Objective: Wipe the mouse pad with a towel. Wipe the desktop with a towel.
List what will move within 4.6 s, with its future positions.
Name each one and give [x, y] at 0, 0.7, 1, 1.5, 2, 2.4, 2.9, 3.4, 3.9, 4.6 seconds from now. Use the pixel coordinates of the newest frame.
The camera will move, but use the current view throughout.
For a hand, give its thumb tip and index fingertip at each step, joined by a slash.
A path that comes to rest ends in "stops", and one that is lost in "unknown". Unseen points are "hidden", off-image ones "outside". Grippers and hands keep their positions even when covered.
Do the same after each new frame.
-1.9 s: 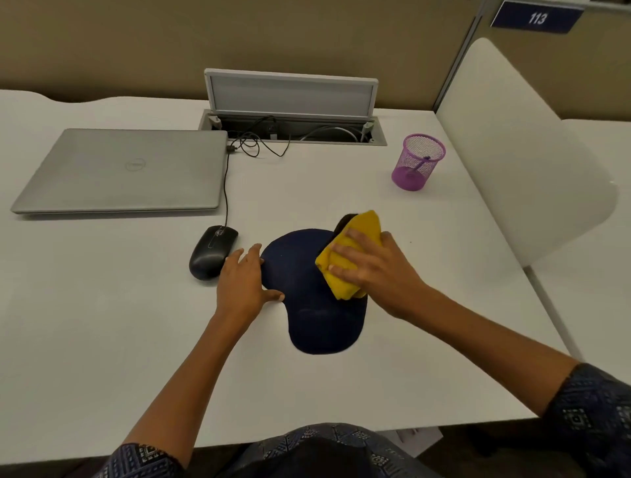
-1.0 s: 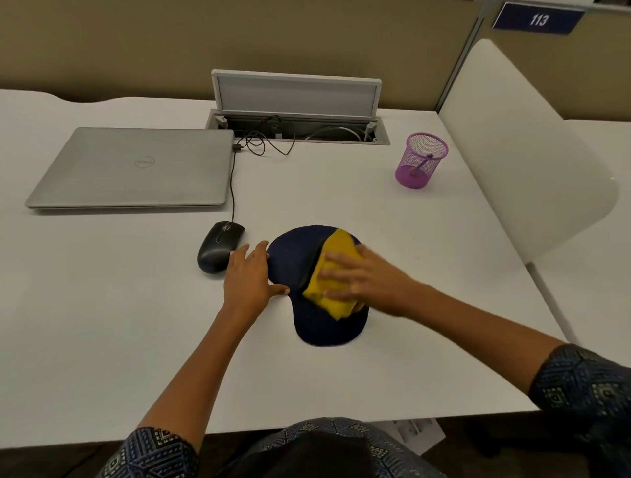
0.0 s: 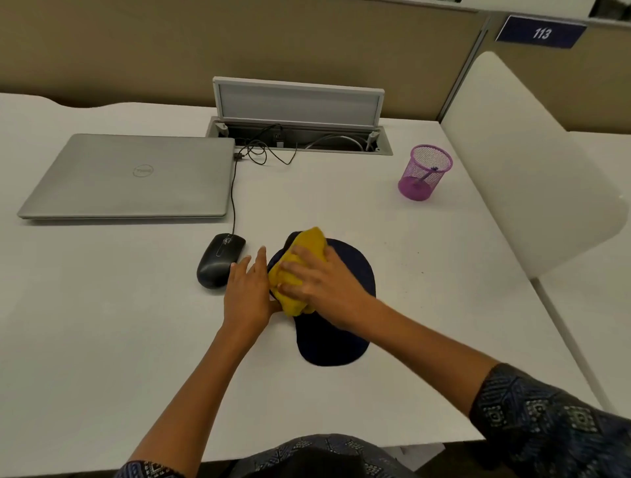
yellow towel with black trim: [298, 270] [359, 249] [436, 194] [431, 215] [445, 222] [445, 222] [445, 222] [445, 222] [445, 222] [441, 225]
navy blue mouse pad: [327, 299] [327, 299] [327, 299] [327, 299] [327, 299] [325, 296] [327, 296] [328, 237] [327, 202] [327, 198]
left hand: [294, 297]/[260, 243] [294, 296]/[262, 242] [292, 296]/[266, 249] [293, 294]/[272, 254] [328, 327]/[306, 291] [295, 280]/[277, 272] [275, 266]/[272, 257] [280, 210]/[281, 204] [285, 175]/[281, 173] [327, 225]/[316, 231]
right hand: [301, 298]/[285, 284] [363, 261]/[353, 252] [445, 205]/[445, 168] [449, 232]/[438, 201] [397, 250]/[397, 226] [357, 274]/[367, 269] [360, 263]/[369, 255] [374, 203]/[369, 205] [363, 165]/[361, 168] [455, 198]/[459, 198]

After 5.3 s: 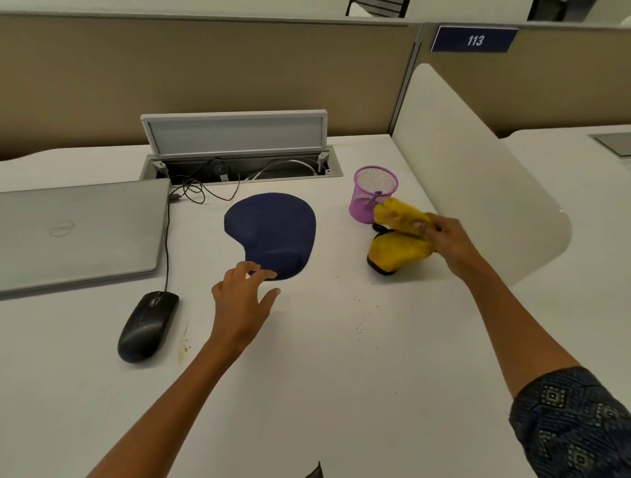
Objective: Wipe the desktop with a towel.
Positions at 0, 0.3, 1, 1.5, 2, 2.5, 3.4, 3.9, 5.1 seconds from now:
yellow towel with black trim: [401, 237] [440, 208] [357, 311] [323, 309] [201, 277] [202, 350] [387, 274] [312, 349] [359, 308]
black wired mouse: [148, 326] [148, 326] [153, 315] [108, 296] [75, 274] [113, 300] [196, 320] [185, 313] [186, 316]
left hand: [273, 288]/[268, 270] [212, 296]/[203, 278] [174, 323]/[136, 288] [133, 304]/[89, 265] [98, 270]/[50, 241] [134, 299]/[92, 271] [216, 325]/[181, 293] [205, 318]/[167, 286] [205, 323]/[169, 291]
right hand: [419, 222]/[415, 215] [415, 192]/[412, 182] [343, 323]/[314, 289] [308, 312]/[288, 289] [186, 274]/[172, 256] [198, 368]/[164, 384] [380, 293]/[379, 265] [320, 361]/[285, 335] [382, 311]/[353, 279]

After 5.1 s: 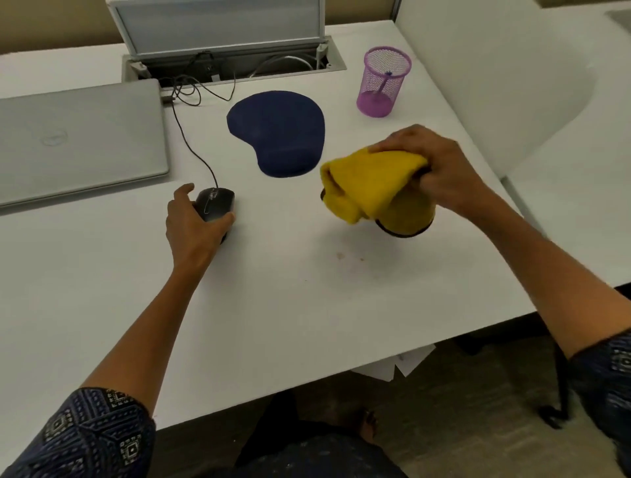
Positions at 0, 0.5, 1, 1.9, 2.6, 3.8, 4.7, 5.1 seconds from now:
yellow towel with black trim: [380, 189] [364, 216] [383, 306] [450, 318] [394, 250] [452, 350] [390, 181] [388, 144]
black wired mouse: [213, 209] [217, 206] [219, 222] stops
left hand: [234, 213]/[191, 185] [240, 209]/[197, 186] [245, 238]/[195, 218] [319, 267]/[283, 240] [245, 254]/[208, 229] [351, 287]/[318, 248] [367, 163]/[348, 122] [348, 109]/[354, 94]
right hand: [409, 178]/[379, 152] [366, 237]/[345, 201] [397, 317]/[357, 310] [526, 315]/[491, 283] [407, 271]/[396, 243] [506, 360]/[476, 335] [385, 141]/[376, 128] [404, 130]/[397, 111]

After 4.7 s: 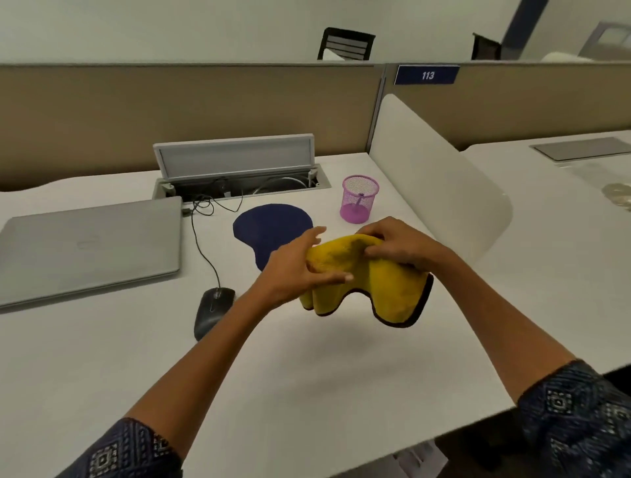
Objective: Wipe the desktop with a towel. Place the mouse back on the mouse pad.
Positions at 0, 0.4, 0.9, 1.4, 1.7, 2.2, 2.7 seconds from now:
yellow towel with black trim: [365, 278] [364, 246] [365, 249] [371, 246] stops
black wired mouse: [213, 312] [213, 312] [213, 312] [213, 312] [219, 299] [253, 239] [270, 222]
left hand: [339, 267]/[325, 235] [327, 223]/[332, 212] [332, 263]/[350, 237] [302, 261]/[297, 237] [233, 300]/[195, 276] [272, 233]/[237, 222] [286, 217]/[249, 206]
right hand: [355, 248]/[348, 238] [374, 237]/[368, 222] [394, 261]/[376, 236] [352, 256]/[346, 227] [324, 247]/[328, 226] [323, 250]/[330, 227] [322, 252]/[324, 228]

